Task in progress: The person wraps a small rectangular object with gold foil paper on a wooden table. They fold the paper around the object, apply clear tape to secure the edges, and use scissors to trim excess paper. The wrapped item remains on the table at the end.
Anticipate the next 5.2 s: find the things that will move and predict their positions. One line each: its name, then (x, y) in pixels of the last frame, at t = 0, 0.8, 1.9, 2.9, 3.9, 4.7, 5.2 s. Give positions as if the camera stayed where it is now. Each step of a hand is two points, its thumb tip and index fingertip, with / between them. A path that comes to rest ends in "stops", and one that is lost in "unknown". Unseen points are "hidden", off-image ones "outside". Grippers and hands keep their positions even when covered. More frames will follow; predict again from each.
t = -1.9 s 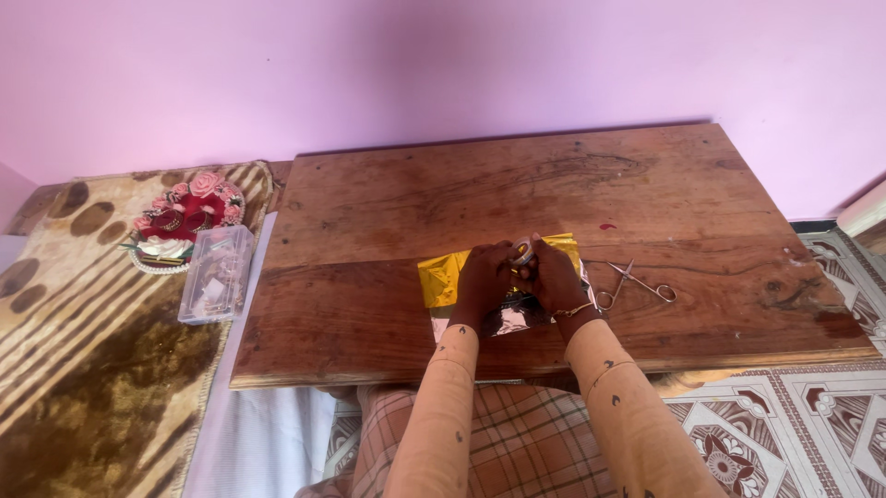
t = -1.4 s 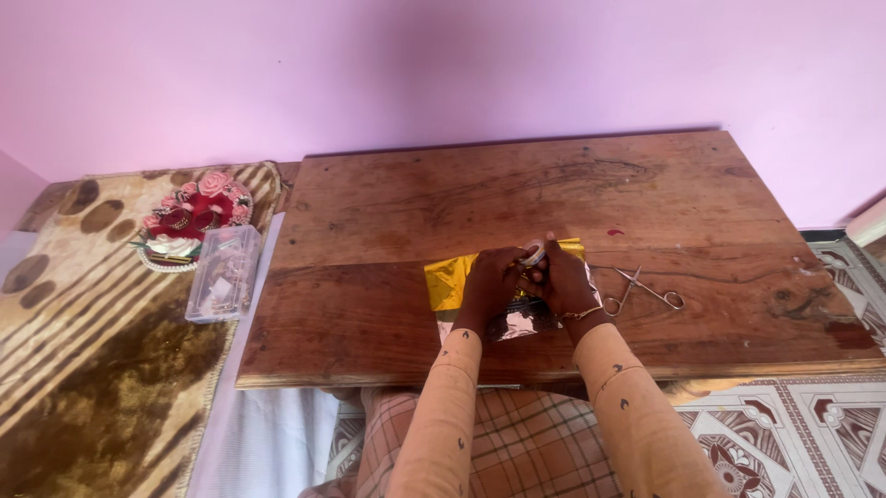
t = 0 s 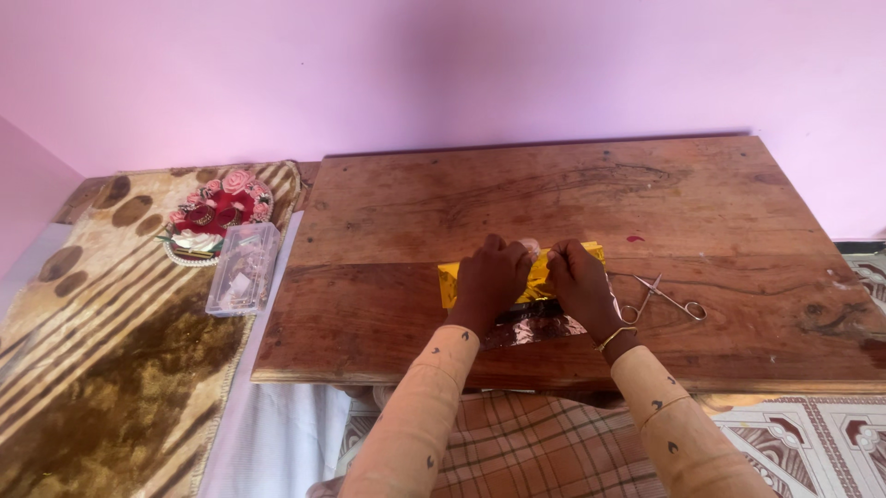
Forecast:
small roll of clear tape: (529, 249) (529, 259) (507, 276) hidden hidden (474, 249) (477, 252)
small steel scissors: (655, 293) (655, 293) (655, 293) (655, 293) (676, 302) (563, 312) (537, 299)
left hand: (529, 257)/(522, 252) (535, 266)/(517, 268) (516, 279)/(497, 278) (493, 255)/(477, 250) (486, 253)/(475, 253) (468, 237)/(479, 244) (467, 236)/(482, 247)
right hand: (550, 255)/(552, 260) (559, 264)/(565, 265) (573, 269)/(578, 270) (619, 264)/(622, 261) (679, 317)/(695, 314) (565, 305)/(555, 299) (528, 327)/(524, 332)

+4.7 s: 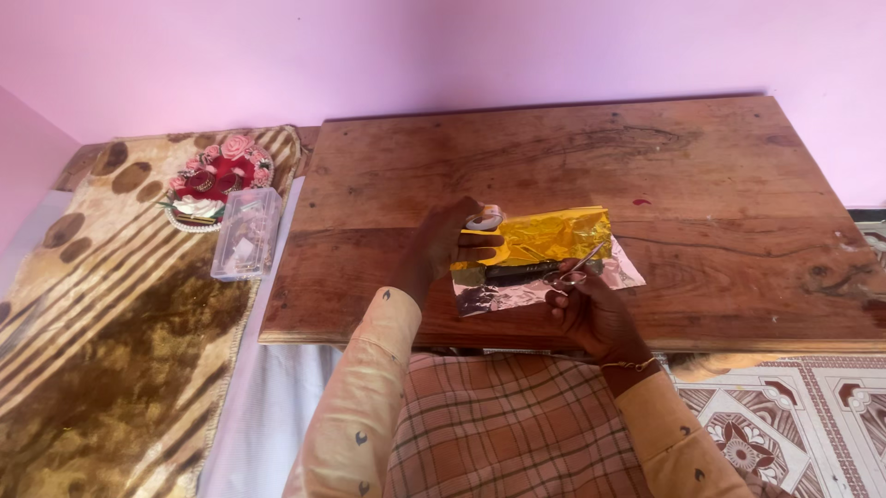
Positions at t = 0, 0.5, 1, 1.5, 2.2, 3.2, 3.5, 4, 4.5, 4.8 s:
small roll of clear tape: (485, 219) (489, 220) (491, 217) (499, 223) (497, 221) (478, 224) (429, 226) (418, 254) stops
small steel scissors: (574, 268) (547, 261) (527, 246) (530, 230) (529, 236) (534, 240) (536, 244) (529, 252) (513, 282) (526, 269)
left hand: (478, 207)/(490, 214) (477, 205)/(492, 217) (476, 205)/(492, 214) (482, 211)/(499, 217) (477, 208)/(502, 217) (453, 216)/(500, 221) (446, 240)/(442, 226) (427, 270)/(419, 258) (462, 252)/(490, 254) (462, 249)/(501, 253)
right hand: (577, 275)/(567, 270) (539, 298)/(534, 303) (524, 276)/(505, 295) (525, 257)/(506, 277) (523, 268)/(519, 288) (521, 275)/(524, 289) (524, 276)/(529, 290) (519, 285)/(524, 296) (513, 308)/(515, 322) (548, 284)/(533, 308)

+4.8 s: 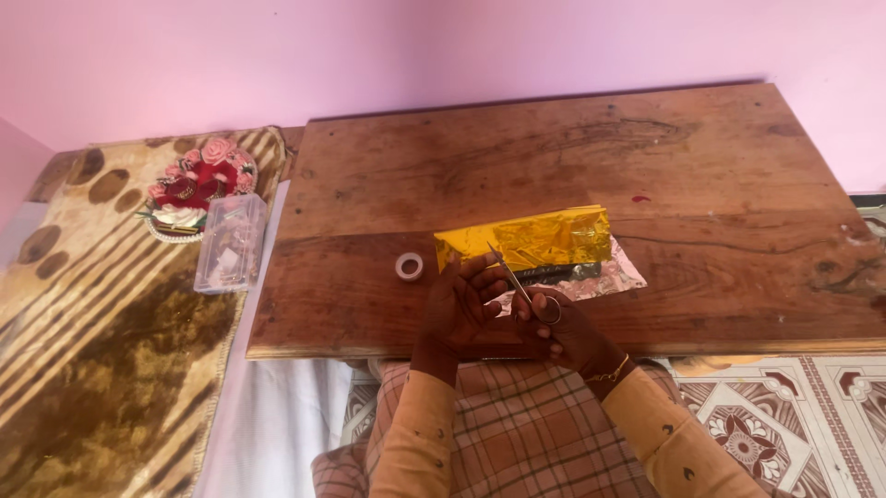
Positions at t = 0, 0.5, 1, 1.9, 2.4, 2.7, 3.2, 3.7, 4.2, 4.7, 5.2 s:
small steel scissors: (519, 286) (534, 301) (623, 296) (667, 281) stops
strip of clear tape: (491, 260) (497, 271) (505, 273) (519, 277) (513, 277) (512, 279) (510, 279) (513, 280) (511, 285) (514, 281) (521, 290)
left hand: (451, 253)/(492, 257) (478, 260)/(484, 266) (473, 264)/(477, 266) (501, 273)/(495, 274) (498, 271)/(490, 273) (494, 271)/(488, 272) (499, 272)/(493, 272) (494, 271)/(488, 273) (501, 280)/(491, 287) (498, 274)/(512, 288) (503, 283)/(516, 284)
right hand: (541, 291)/(526, 314) (562, 298)/(517, 328) (605, 323)/(598, 301) (551, 269)/(542, 280) (529, 280)/(519, 280) (531, 284)/(525, 286) (525, 282)/(523, 281) (540, 283)/(523, 273) (533, 284)/(521, 289) (537, 303)/(531, 284) (536, 317)/(528, 295)

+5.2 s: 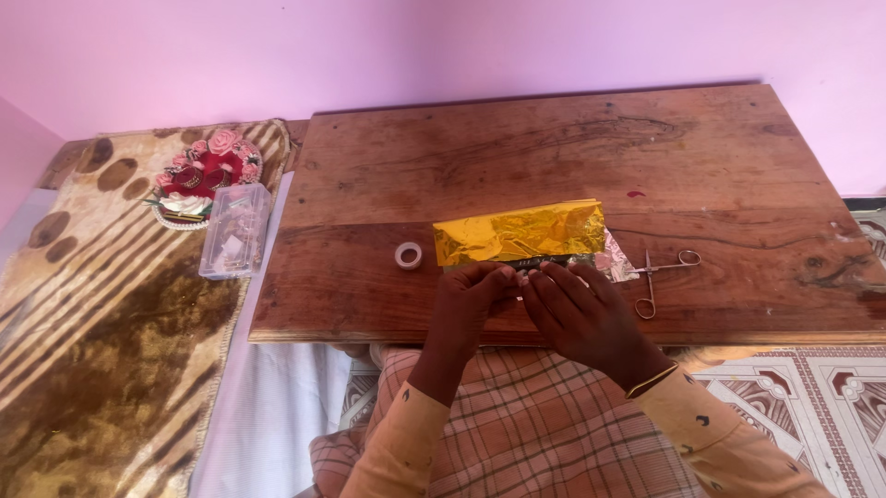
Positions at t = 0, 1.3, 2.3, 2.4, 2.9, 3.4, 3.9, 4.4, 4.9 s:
strip of clear tape: (521, 274) (514, 291) (515, 317) (521, 299) hidden hidden hidden hidden hidden
left hand: (503, 268)/(516, 269) (513, 301)/(510, 297) (504, 319)/(502, 314) (499, 297)/(499, 291) (553, 276)/(563, 234) (557, 285)/(558, 225) (561, 288)/(555, 234) stops
right hand: (534, 299)/(527, 277) (520, 317)/(521, 280) (528, 315)/(527, 309) (549, 299)/(550, 296) (600, 273)/(599, 259) (580, 260)/(584, 242) (575, 257)/(577, 239) (572, 253)/(572, 236) (573, 259)/(579, 234)

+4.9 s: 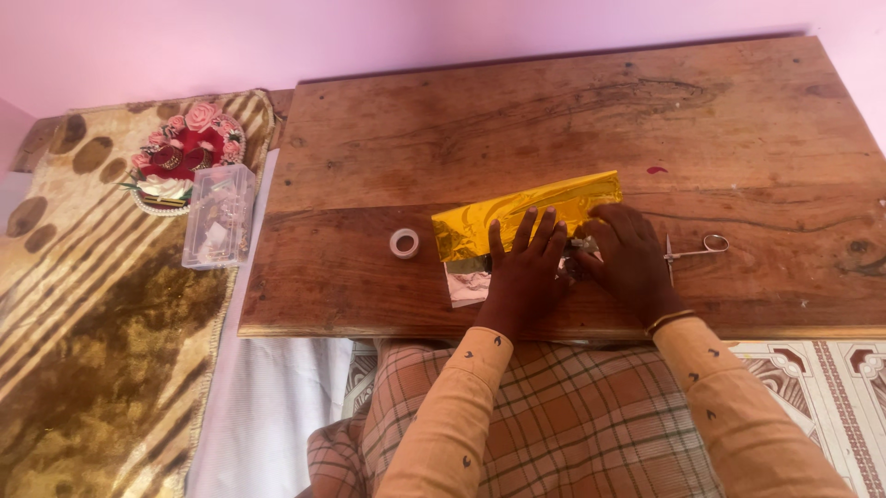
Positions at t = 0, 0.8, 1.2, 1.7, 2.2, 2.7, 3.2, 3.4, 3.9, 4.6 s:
left hand: (567, 278)/(561, 226) (568, 270)/(561, 228) (568, 273)/(560, 226) (570, 286)/(557, 210) (569, 273)/(564, 214) (574, 235)/(572, 227) (571, 232)/(569, 229) (577, 237)/(575, 229) (573, 246)/(571, 239) (561, 233)/(562, 226)
right hand: (580, 252)/(586, 225) (572, 265)/(571, 234) (581, 264)/(584, 224) (611, 231)/(642, 197) (602, 231)/(619, 194) (602, 230)/(622, 192) (603, 230)/(619, 196) (602, 220)/(618, 190) (570, 224)/(627, 168) (565, 224)/(627, 166)

